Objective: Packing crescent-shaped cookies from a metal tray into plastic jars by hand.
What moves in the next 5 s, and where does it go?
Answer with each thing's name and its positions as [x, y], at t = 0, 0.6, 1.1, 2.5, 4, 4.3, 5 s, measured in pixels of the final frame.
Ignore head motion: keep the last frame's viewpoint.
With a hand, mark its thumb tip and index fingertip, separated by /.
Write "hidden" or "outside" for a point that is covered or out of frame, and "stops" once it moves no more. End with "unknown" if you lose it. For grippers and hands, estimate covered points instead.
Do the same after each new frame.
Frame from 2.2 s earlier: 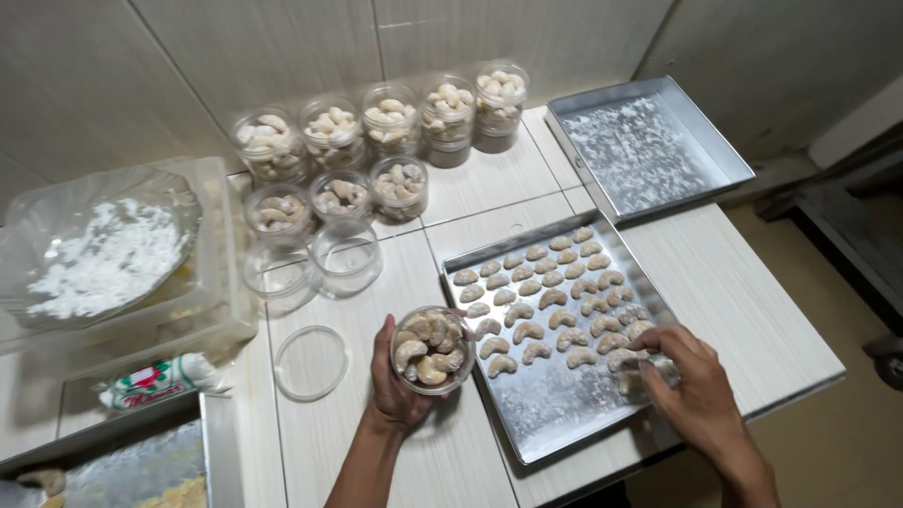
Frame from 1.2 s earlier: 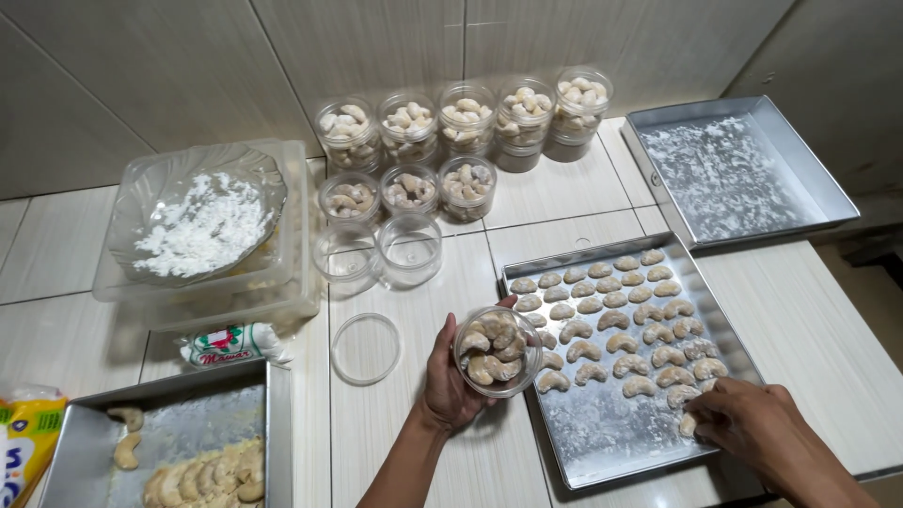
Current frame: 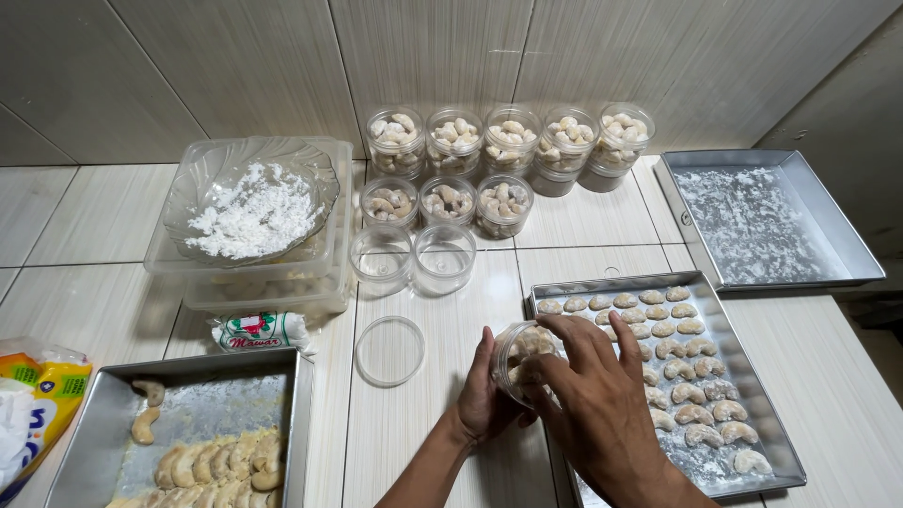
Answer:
sugared crescent cookie: [703, 435] [703, 435] [703, 435] [703, 435] [714, 446] [697, 412] [540, 343]
left hand: [484, 328]/[546, 344] [487, 331]/[550, 340] [483, 330]/[545, 348] [487, 333]/[541, 316] [491, 341]/[537, 316] [484, 333]/[537, 318] [504, 355]/[537, 308]
right hand: [529, 390]/[537, 381] [511, 393]/[520, 382] [520, 394]/[522, 376] [707, 467]/[702, 440] [728, 470]/[738, 453] [709, 439]/[714, 426] [550, 364]/[563, 345]

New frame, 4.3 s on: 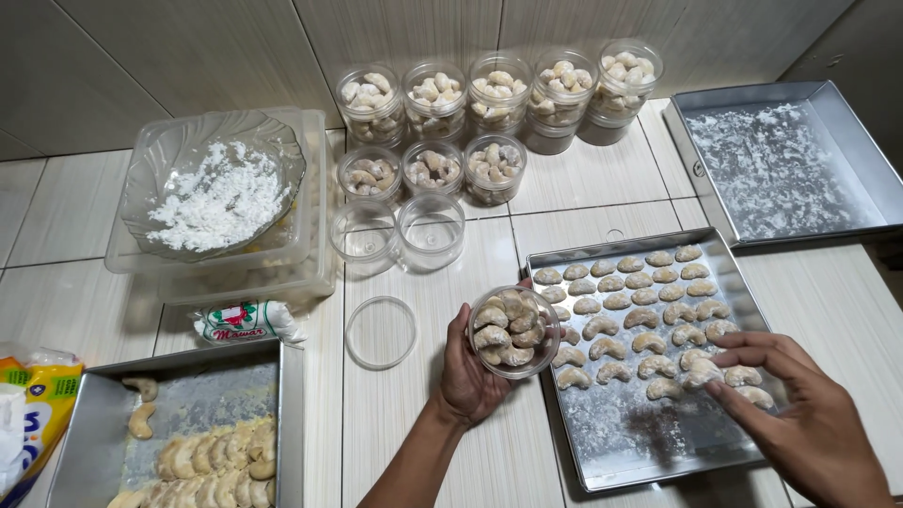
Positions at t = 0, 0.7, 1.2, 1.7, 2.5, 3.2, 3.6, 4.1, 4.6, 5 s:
sugared crescent cookie: [701, 373] [523, 313] [518, 314] [519, 316] [518, 319] hidden hidden hidden hidden hidden
left hand: [467, 304]/[526, 283] [489, 327]/[524, 273] [489, 329]/[523, 274] [490, 329]/[526, 275] [489, 326]/[525, 273] [466, 313]/[511, 277] [455, 297]/[512, 273] [469, 306]/[511, 275] stops
right hand: [713, 400]/[720, 386] [538, 334]/[551, 313] [523, 325]/[530, 312] [524, 327]/[535, 322] [522, 330]/[534, 324] [681, 413]/[692, 427] [753, 429]/[718, 388] [774, 436]/[769, 420] [772, 439]/[772, 429] [778, 431]/[774, 413]

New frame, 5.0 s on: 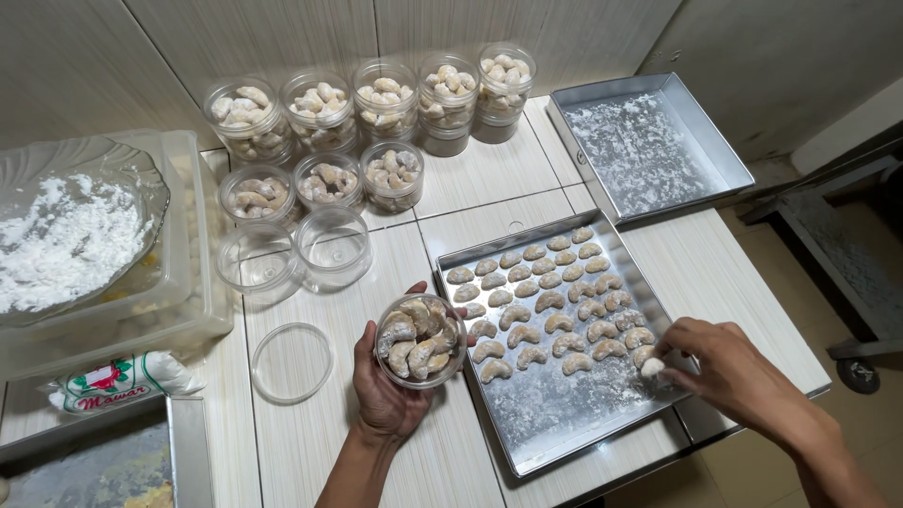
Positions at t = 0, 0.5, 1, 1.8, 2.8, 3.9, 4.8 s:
clear plastic jar of cookies: [420, 340] [435, 339] [437, 347] [440, 348] [440, 345] [423, 339] [414, 336]
sugared crescent cookie: [652, 367] [604, 320] [491, 333] hidden hidden hidden hidden
left hand: [373, 322]/[425, 283] [390, 322]/[425, 279] [390, 323]/[431, 282] [397, 325]/[446, 289] [394, 323]/[441, 290] [373, 316]/[425, 281] [374, 313]/[424, 284]
right hand: [666, 381]/[661, 366] [613, 342]/[609, 311] [506, 353]/[501, 326] [442, 343]/[439, 327] [425, 339]/[430, 330] [562, 402]/[566, 412] [657, 365]/[653, 345]

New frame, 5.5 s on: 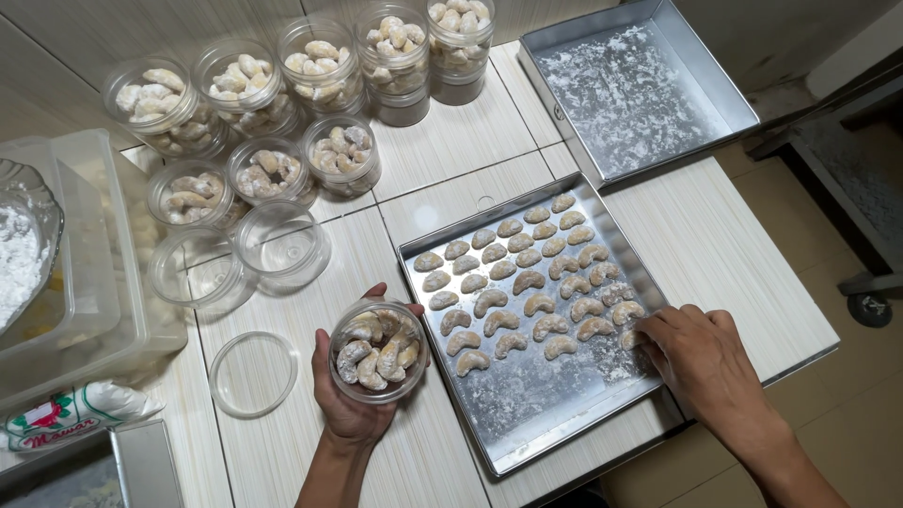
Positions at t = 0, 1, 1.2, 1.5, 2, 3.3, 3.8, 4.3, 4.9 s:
clear plastic jar of cookies: [378, 351] [389, 355] [389, 356] [378, 352] [358, 345] [364, 337] [376, 347] stops
sugared crescent cookie: [632, 339] [542, 296] [473, 319] [377, 361] [324, 357] hidden hidden hidden hidden
left hand: [320, 328]/[382, 285] [339, 353]/[372, 293] [322, 339]/[375, 294] [311, 343]/[372, 287] [290, 349]/[337, 284] [295, 345]/[344, 282] [319, 352]/[358, 282] [318, 327]/[373, 280] [320, 334]/[376, 283]
right hand: [643, 358]/[639, 336] [561, 318]/[563, 282] [494, 340]/[494, 309] [418, 375]/[411, 344] [367, 365]/[363, 342] [384, 354]/[383, 341] [564, 378]/[565, 375] [568, 389]/[567, 384] [567, 371]/[562, 350]

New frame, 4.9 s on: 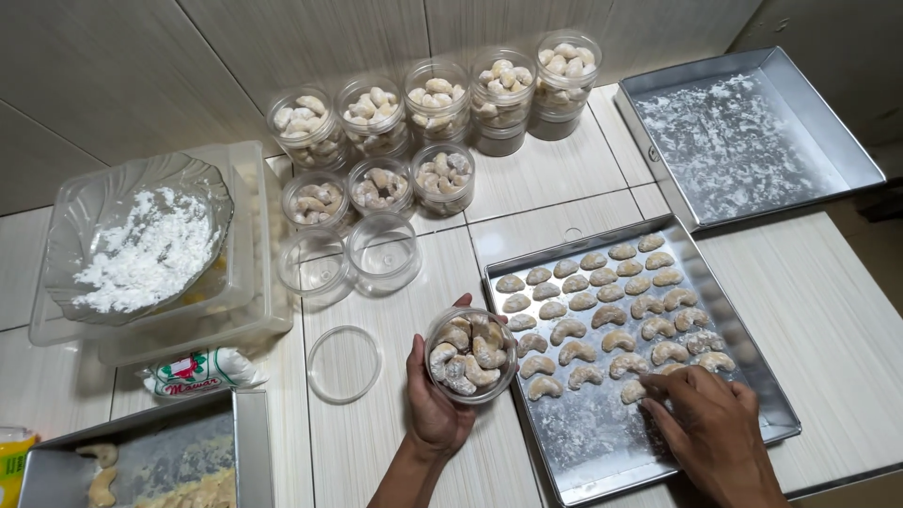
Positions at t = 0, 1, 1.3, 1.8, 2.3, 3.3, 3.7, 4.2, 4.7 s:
sugared crescent cookie: [635, 391] [610, 370] [534, 355] [471, 334] hidden hidden hidden hidden hidden
left hand: [420, 335]/[469, 296] [419, 338]/[472, 297] [432, 340]/[470, 295] [442, 356]/[465, 300] [435, 359]/[462, 300] [424, 343]/[461, 294] [418, 335]/[471, 302] [422, 330]/[463, 293] [426, 334]/[474, 294]
right hand: [646, 410]/[641, 388] [624, 398]/[627, 374] [542, 380]/[547, 358] [481, 356]/[479, 338] [464, 354]/[469, 343] [646, 422]/[630, 409] [642, 436]/[619, 425] [683, 394]/[678, 368] [675, 392]/[674, 373]

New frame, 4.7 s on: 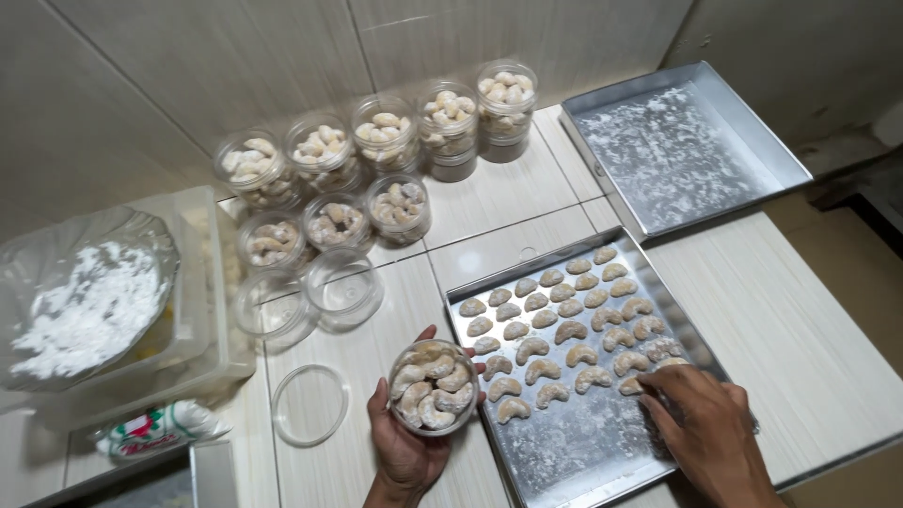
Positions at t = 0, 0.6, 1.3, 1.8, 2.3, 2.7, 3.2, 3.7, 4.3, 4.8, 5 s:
sugared crescent cookie: [634, 384] [627, 394] [557, 370] [418, 382] hidden hidden hidden hidden hidden hidden hidden
right hand: [643, 407]/[641, 388] [648, 412]/[647, 391] [573, 403]/[574, 374] [434, 413]/[427, 396] [426, 406]/[419, 386] [438, 414]/[425, 398] [612, 435]/[613, 413] [638, 420]/[642, 425] [691, 393]/[681, 368] [688, 398]/[676, 363] [681, 397]/[676, 370]

